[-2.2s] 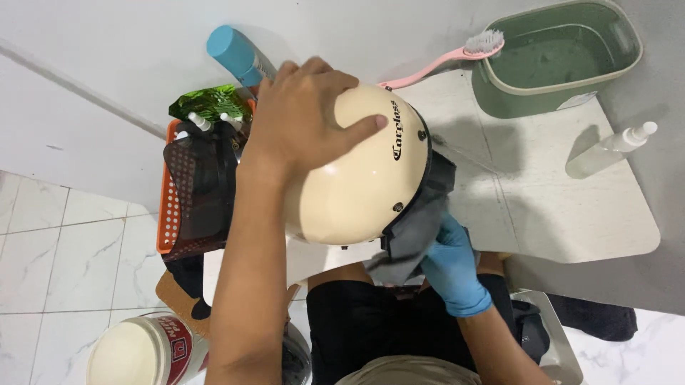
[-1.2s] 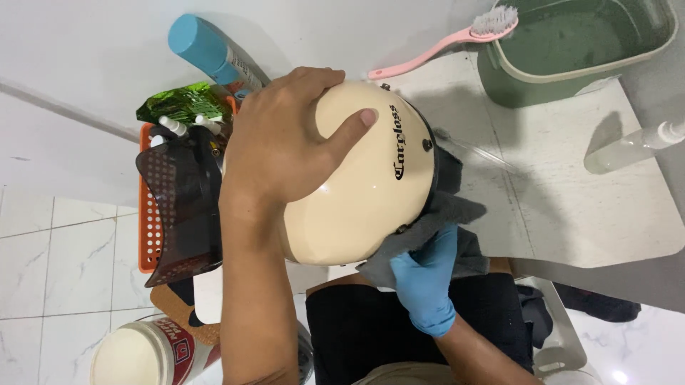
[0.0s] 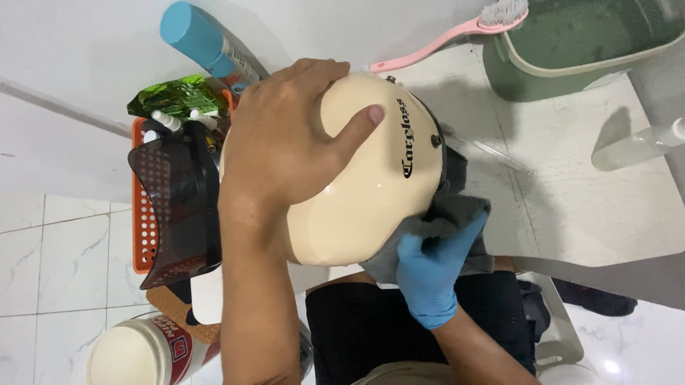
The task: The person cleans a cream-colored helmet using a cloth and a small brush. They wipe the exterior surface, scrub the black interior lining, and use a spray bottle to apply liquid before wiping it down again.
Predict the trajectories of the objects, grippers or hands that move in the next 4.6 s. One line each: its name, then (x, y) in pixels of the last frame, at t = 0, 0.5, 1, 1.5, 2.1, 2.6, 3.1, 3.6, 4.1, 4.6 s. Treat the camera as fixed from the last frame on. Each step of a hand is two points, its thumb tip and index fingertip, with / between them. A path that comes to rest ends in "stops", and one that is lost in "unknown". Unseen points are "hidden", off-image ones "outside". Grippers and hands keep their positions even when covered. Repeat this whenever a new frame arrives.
gray cleaning cloth: (432, 229) (431, 227) (432, 229) (427, 232) (427, 220) (431, 227) (432, 232) (416, 230) (419, 229) (414, 238)
right hand: (408, 236)/(476, 210) (409, 232)/(475, 215) (408, 236)/(469, 225) (403, 240)/(466, 218) (400, 224)/(447, 175) (404, 230)/(452, 197) (409, 241)/(465, 222) (430, 209)/(456, 185) (433, 169)/(437, 139) (415, 205)/(432, 157)

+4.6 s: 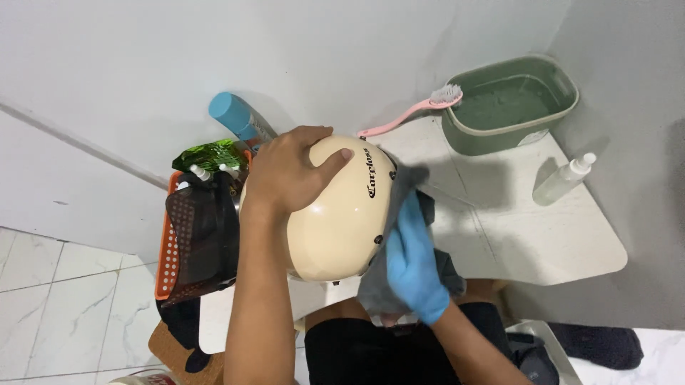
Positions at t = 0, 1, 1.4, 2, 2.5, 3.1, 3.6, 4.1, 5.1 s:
cream-colored helmet: (322, 207) (302, 211) (296, 206) (295, 197) (305, 203) (300, 222) stops
gray cleaning cloth: (387, 255) (381, 269) (336, 262) (270, 243) (339, 262) (357, 296) (361, 298) (364, 294) (301, 330)
green foil pouch: (209, 157) (209, 157) (209, 157) (209, 157) (209, 157) (209, 157) (216, 158) (175, 138) (423, 288)
left hand: (347, 154)/(331, 131) (307, 146)/(310, 129) (298, 139)/(304, 127) (296, 131)/(304, 121) (312, 142)/(313, 126) (266, 133)/(278, 119) (188, 161)/(181, 150) (136, 123)/(137, 122) (343, 294)/(342, 276)
right hand: (387, 228)/(397, 192) (439, 255)/(443, 249) (370, 282)/(361, 265) (356, 221)/(352, 216) (431, 222)/(433, 220) (439, 245)/(442, 242) (430, 241)/(431, 235) (427, 241)/(425, 234) (435, 310)/(450, 282)

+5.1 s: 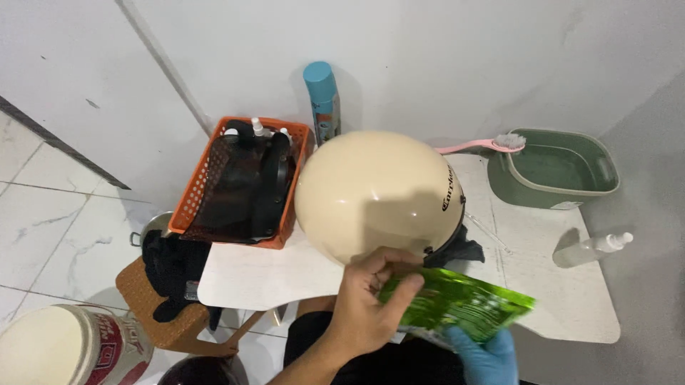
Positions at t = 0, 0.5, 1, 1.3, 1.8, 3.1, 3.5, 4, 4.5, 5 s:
green foil pouch: (455, 303) (495, 297) (507, 278) (531, 286) (520, 283) (523, 286) (530, 285) (528, 266) (528, 237) (529, 223)
left hand: (418, 279)/(418, 263) (439, 328)/(440, 335) (444, 310)/(447, 319) (485, 322)/(477, 335) (479, 318)/(480, 315) (477, 294)/(476, 298) (478, 277)/(481, 284) (467, 252)/(468, 257) (465, 226)/(473, 228) (441, 209)/(460, 200)
right hand: (450, 328)/(467, 307) (503, 317)/(504, 303) (497, 325)/(517, 292) (504, 318)/(520, 306) (484, 319)/(509, 296) (493, 327)/(514, 302) (496, 321)/(501, 336) (500, 309)/(512, 325) (502, 285)/(524, 262) (502, 274)/(524, 305)

